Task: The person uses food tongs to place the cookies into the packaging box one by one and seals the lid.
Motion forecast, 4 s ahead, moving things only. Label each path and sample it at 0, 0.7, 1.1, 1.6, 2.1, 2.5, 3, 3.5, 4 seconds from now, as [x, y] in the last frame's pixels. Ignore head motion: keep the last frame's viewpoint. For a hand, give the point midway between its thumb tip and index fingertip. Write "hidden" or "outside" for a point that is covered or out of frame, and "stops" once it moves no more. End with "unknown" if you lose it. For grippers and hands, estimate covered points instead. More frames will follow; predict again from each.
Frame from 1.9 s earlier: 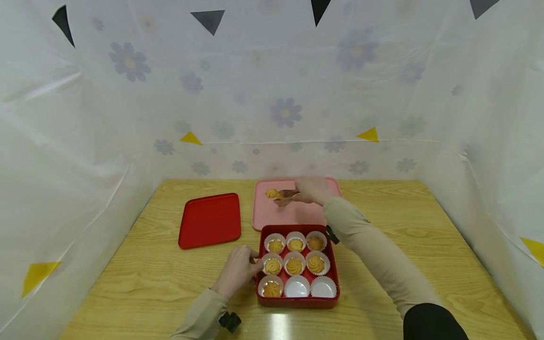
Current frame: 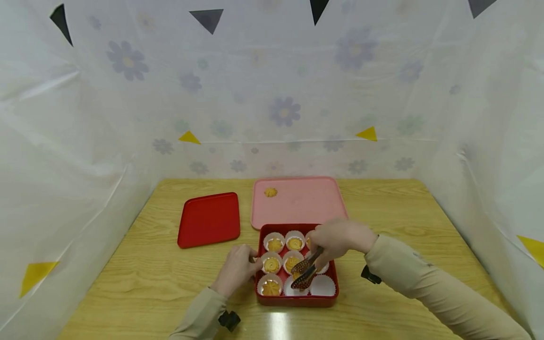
metal food tongs: [308, 268] [306, 271] [305, 275] [303, 279] [302, 277] [303, 276] [305, 274] [307, 263] [308, 244]
golden swirl cookie: [298, 276] [299, 279] [299, 281] [294, 286] stops
right hand: [322, 264] [321, 270] [316, 276] [305, 275] [311, 276] [319, 276] [319, 276] [316, 267] [314, 249]

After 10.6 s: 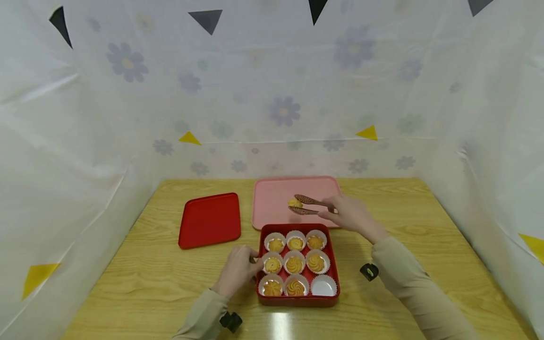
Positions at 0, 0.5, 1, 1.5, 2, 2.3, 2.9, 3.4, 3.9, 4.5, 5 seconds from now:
metal food tongs: [313, 206] [327, 215] [339, 231] [339, 246] [337, 256] [337, 263] [338, 270] [336, 270] stops
golden swirl cookie: [295, 203] [307, 212] [315, 232] [317, 251] [319, 266] [320, 275] [321, 283] [320, 284] [319, 284] [319, 284] [320, 288]
right hand: [322, 214] [338, 225] [348, 233] [351, 245] [349, 255] [349, 261] [349, 269] stops

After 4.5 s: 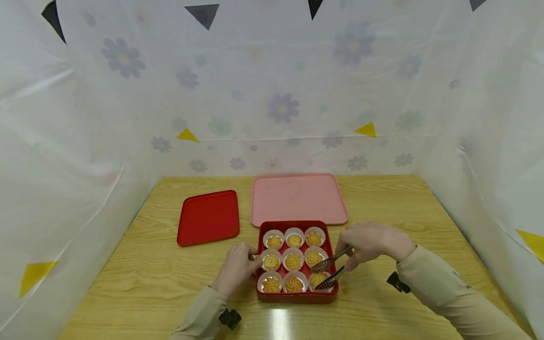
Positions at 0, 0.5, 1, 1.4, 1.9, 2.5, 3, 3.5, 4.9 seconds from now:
metal food tongs: [332, 267] [333, 264] [334, 257] [334, 241] [346, 220] [363, 220] [367, 225] stops
left hand: [260, 264] [260, 264] [262, 264] [261, 264] [261, 264] [262, 264] [261, 265] [262, 264] [253, 245]
right hand: [345, 266] [345, 266] [343, 259] [342, 247] [353, 228] [366, 231] [370, 237] [375, 234] [367, 235]

